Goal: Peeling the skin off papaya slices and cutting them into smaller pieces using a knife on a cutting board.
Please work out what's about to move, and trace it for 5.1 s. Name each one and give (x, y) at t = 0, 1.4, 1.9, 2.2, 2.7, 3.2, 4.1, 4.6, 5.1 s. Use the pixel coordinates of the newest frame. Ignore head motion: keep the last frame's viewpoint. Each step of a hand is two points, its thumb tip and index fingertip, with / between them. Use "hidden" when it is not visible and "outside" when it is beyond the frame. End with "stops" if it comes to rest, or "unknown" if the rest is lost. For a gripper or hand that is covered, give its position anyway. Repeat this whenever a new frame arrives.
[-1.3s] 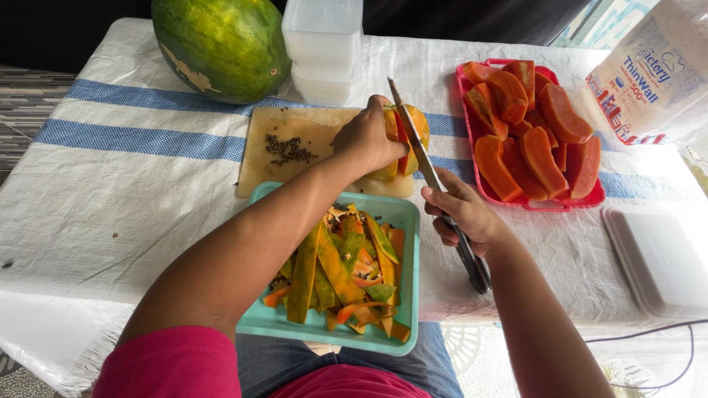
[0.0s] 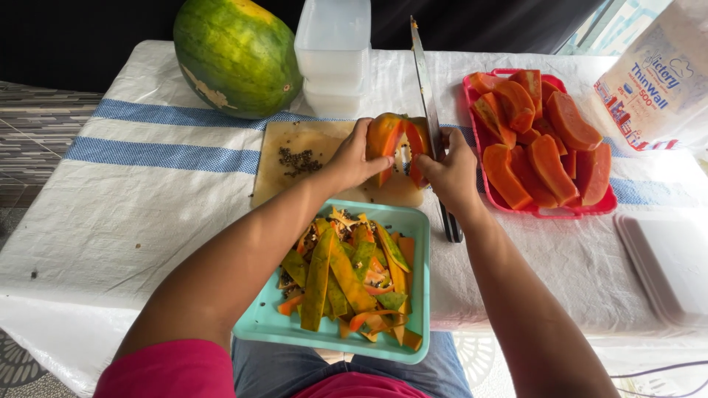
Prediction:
black-handled kitchen knife: (435, 133) (447, 146) (454, 163) (476, 150) (405, 247) (353, 328) (496, 131) (446, 133) (417, 163)
thick papaya slice: (383, 144) (339, 122) (285, 194) (279, 233) (269, 247) (276, 252) (274, 274) (260, 284) (235, 283)
papaya wedge with seeds: (418, 146) (414, 160) (413, 174) (400, 179) stops
left hand: (391, 162)/(377, 126) (320, 84)/(349, 110) (267, 151)/(301, 163) (252, 188)/(292, 199) (231, 209)/(277, 201) (249, 217)/(282, 222) (237, 236)/(282, 222) (223, 244)/(262, 237) (198, 245)/(235, 229)
right hand: (424, 157)/(439, 137) (423, 176)/(425, 157) (435, 188)/(438, 161) (451, 160)/(468, 136) (404, 265)/(389, 209) (359, 362)/(348, 297) (463, 135)/(459, 146) (424, 147)/(420, 162) (386, 164)/(382, 141)

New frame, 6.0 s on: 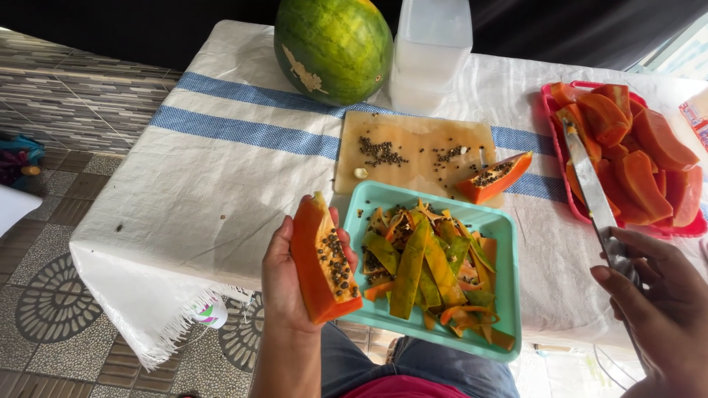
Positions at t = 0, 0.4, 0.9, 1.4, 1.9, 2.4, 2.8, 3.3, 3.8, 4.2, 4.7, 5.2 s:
black-handled kitchen knife: (607, 238) (556, 285) (501, 304) (502, 328) (493, 323) (494, 311) (496, 298) (501, 285) (493, 262) (489, 254) (470, 235) (471, 226)
thick papaya slice: (323, 259) (374, 260) (380, 254) (390, 240) (392, 243) (397, 248) (401, 251) (403, 253) (407, 254) (394, 254) stops
left hand: (291, 217)/(326, 207) (346, 218)/(384, 218) (351, 216)/(387, 218) (363, 203)/(398, 205) (367, 203)/(400, 202) (376, 203)/(408, 206) (380, 206)/(415, 211) (382, 212)/(409, 214) (388, 211)/(410, 205) (398, 200)/(424, 195) (406, 199)/(427, 195) (405, 211)/(422, 210)
right hand: (597, 274)/(614, 235) (563, 329)/(559, 286) (517, 337)/(498, 295) (520, 356)/(497, 319) (513, 353)/(491, 316) (508, 338)/(490, 304) (506, 328)/(489, 291) (500, 307)/(488, 270) (488, 285)/(488, 251) (499, 282)/(486, 247) (471, 259)/(462, 226) (468, 243)/(462, 210)

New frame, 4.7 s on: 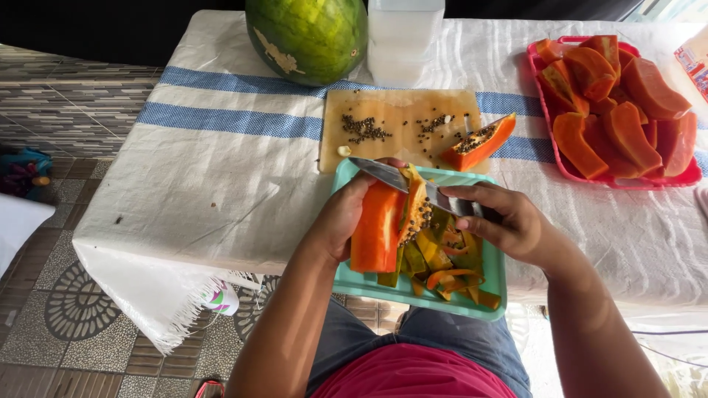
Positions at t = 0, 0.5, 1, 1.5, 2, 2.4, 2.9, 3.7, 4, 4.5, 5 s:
black-handled kitchen knife: (448, 201) (450, 192) (489, 191) (534, 201) (514, 203) (484, 244) (463, 253) (430, 288) (421, 276) (422, 279) (421, 271)
thick papaya slice: (378, 224) (379, 227) (378, 254) (336, 243) (362, 221) (380, 205) (358, 200) (388, 207) (389, 208) (388, 209) (395, 215)
left hand: (381, 170)/(403, 165) (382, 183)/(402, 181) (388, 191)/(424, 177) (332, 190)/(370, 186) (328, 187)/(361, 180) (335, 176)/(377, 174) (308, 186)/(346, 173) (345, 169)/(393, 160) (347, 170)/(392, 166) (347, 170)/(391, 167) (358, 172)/(393, 172)
right hand: (450, 225)/(439, 193) (448, 210)/(440, 177) (448, 186)/(435, 174) (543, 222)/(523, 191) (523, 236)/(511, 181) (511, 242)/(450, 214) (485, 242)/(413, 224) (436, 311)/(418, 246) (434, 302)/(417, 246) (434, 304)/(415, 247) (432, 295)/(415, 240)

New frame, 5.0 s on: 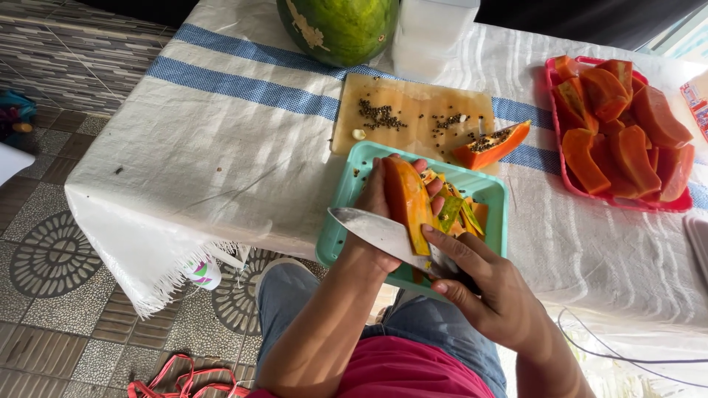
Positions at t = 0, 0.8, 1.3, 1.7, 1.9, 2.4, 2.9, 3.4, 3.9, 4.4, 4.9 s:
black-handled kitchen knife: (431, 259) (437, 231) (443, 211) (453, 202) (461, 196) (470, 201) (490, 206) (474, 177) (459, 171) (445, 262) (434, 261)
thick papaya slice: (407, 203) (414, 220) (415, 226) (417, 237) (421, 230) (420, 215) (425, 212) (412, 200) (364, 205) (390, 200) (390, 199)
left hand: (376, 155)/(411, 160) (394, 165)/(418, 168) (407, 165)/(428, 169) (432, 175)/(449, 177) (449, 188)/(461, 185) (437, 266)/(456, 192) (425, 255)/(452, 191) (416, 239)/(440, 164) (352, 177)/(396, 159) (370, 155)/(405, 179) (370, 148)/(416, 171)
right hand: (440, 283)/(429, 228) (447, 258)/(435, 203) (453, 240)/(443, 185) (454, 221)/(440, 173) (463, 214)/(448, 167) (481, 224)/(460, 172) (487, 204)/(468, 159) (473, 192)/(458, 152) (444, 180)/(422, 155) (448, 291)/(422, 230) (442, 284)/(423, 227)

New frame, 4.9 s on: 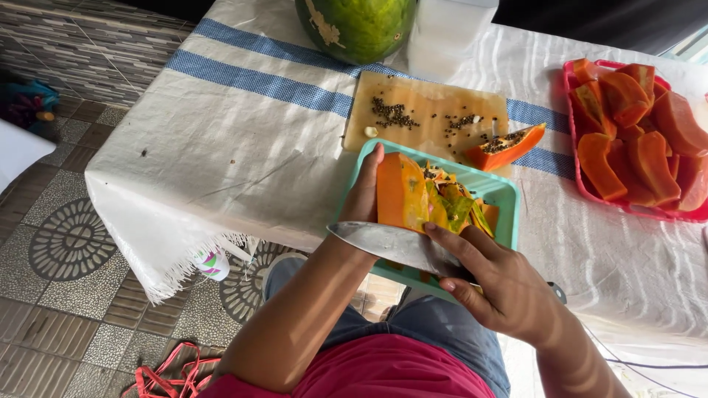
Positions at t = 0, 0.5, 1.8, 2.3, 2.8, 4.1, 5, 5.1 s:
black-handled kitchen knife: (442, 259) (442, 261) (448, 234) (454, 223) (459, 212) (465, 170) outside outside
thick papaya slice: (400, 196) (398, 195) (414, 206) (418, 214) (421, 217) (418, 178) (670, 121) (686, 117)
left hand: (382, 144)/(428, 169) (384, 146)/(424, 163) (399, 160)/(414, 168) (411, 166)/(424, 168) (423, 165)/(446, 184) (405, 206)/(432, 151) (635, 144)/(601, 118) (668, 143)/(636, 102)
right hand: (449, 281)/(433, 224) (445, 286)/(435, 225) (449, 260)/(448, 197) (453, 248)/(453, 186) (463, 238)/(459, 196) (465, 178)/(448, 139) outside outside

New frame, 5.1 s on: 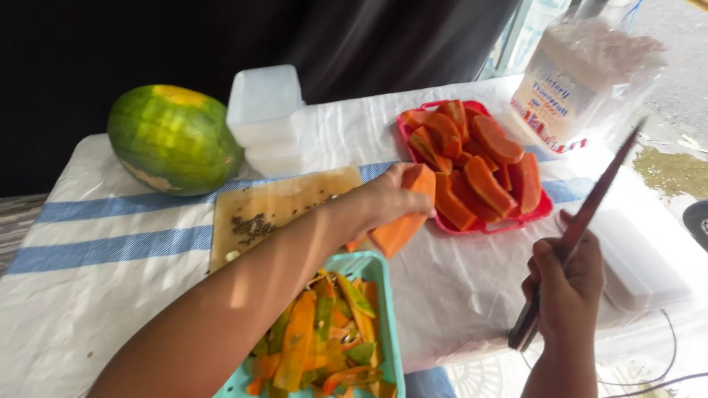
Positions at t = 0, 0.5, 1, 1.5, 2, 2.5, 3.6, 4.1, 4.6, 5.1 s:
black-handled kitchen knife: (575, 234) (576, 244) (598, 245) (588, 246) (587, 247) (580, 249) (519, 260) (510, 263) (421, 292) (400, 246)
thick papaya slice: (403, 210) (491, 123) (489, 133) (487, 133) (493, 147) (505, 164) (490, 164) (490, 164) (490, 164) hidden
papaya wedge with seeds: hidden hidden hidden hidden hidden hidden (363, 223) (352, 205) (290, 263) (289, 312)
left hand: (435, 209)/(418, 167) (470, 142)/(491, 118) (472, 153)/(499, 142) (479, 157)/(501, 147) (478, 151)/(502, 143) (466, 151)/(503, 138) (388, 219)/(368, 198) (374, 192)/(366, 185) (286, 204)/(333, 227) (291, 261)/(333, 270)
right hand: (541, 244)/(563, 222) (548, 249)/(559, 220) (571, 250)/(580, 217) (563, 250)/(572, 221) (562, 251)/(571, 222) (561, 249)/(565, 222) (493, 279)/(495, 240) (485, 286)/(486, 245) (411, 326)/(402, 273) (407, 275)/(399, 255)

